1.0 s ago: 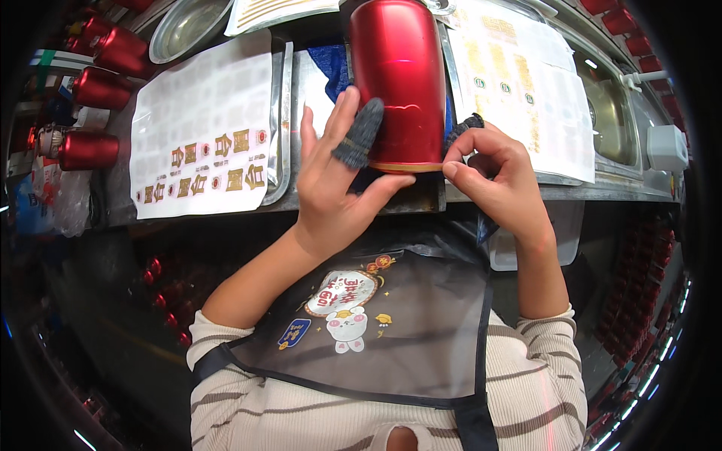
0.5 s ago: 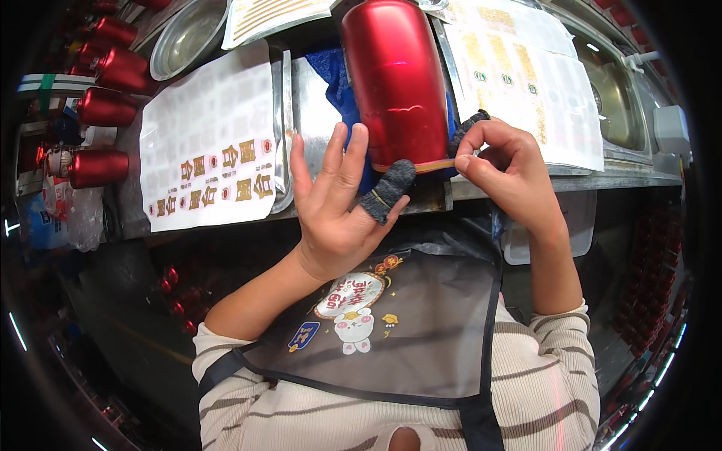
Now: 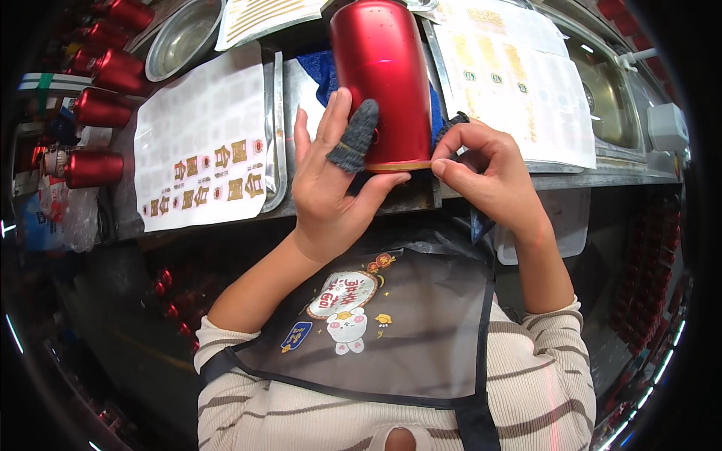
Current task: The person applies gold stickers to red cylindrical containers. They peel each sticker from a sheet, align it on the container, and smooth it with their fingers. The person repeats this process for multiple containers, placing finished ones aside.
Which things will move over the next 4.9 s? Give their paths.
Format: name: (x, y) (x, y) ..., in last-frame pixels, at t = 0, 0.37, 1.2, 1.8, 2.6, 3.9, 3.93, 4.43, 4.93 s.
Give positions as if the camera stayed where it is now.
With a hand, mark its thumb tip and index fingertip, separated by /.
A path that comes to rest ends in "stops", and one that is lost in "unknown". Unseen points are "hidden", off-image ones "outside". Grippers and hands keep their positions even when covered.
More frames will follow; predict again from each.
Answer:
red metallic bottle: (384, 81) (384, 83) (387, 84) (410, 84) (380, 82) (365, 84) stops
gold strip sticker: (400, 166) (408, 169) (408, 170) (433, 186) (411, 170) (375, 172) (388, 168) (380, 169) (392, 168)
left hand: (394, 176)/(374, 118) (375, 200)/(368, 173) (388, 192)/(368, 136) (392, 216)/(391, 177) (363, 207)/(368, 175) (360, 206)/(342, 162) (361, 208)/(345, 168) (377, 190)/(390, 154) (365, 197)/(348, 162)
right hand: (440, 167)/(444, 166) (446, 165)/(452, 166) (444, 157)/(445, 162) (471, 180)/(480, 179) (450, 167)/(456, 168) (398, 164)/(426, 145) (393, 166)/(426, 143) (420, 158)/(426, 141) (378, 176)/(422, 131)

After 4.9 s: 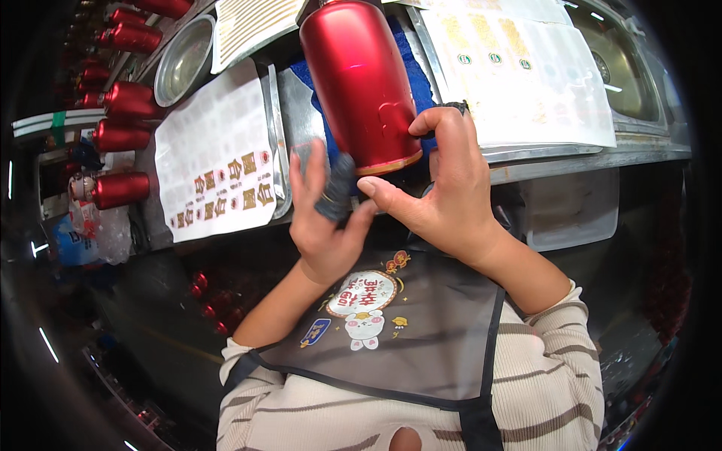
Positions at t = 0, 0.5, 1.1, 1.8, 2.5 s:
red metallic bottle: (360, 82) (358, 82) (354, 84) (353, 83) (371, 63)
left hand: (373, 195)/(351, 162) (372, 194)/(366, 171) (362, 196)/(364, 170) (365, 195)/(365, 165) (415, 173)/(404, 147)
right hand: (378, 175)/(417, 125) (398, 162)/(417, 123) (396, 160)/(412, 128) (401, 157)/(413, 127) (468, 178)/(462, 157)

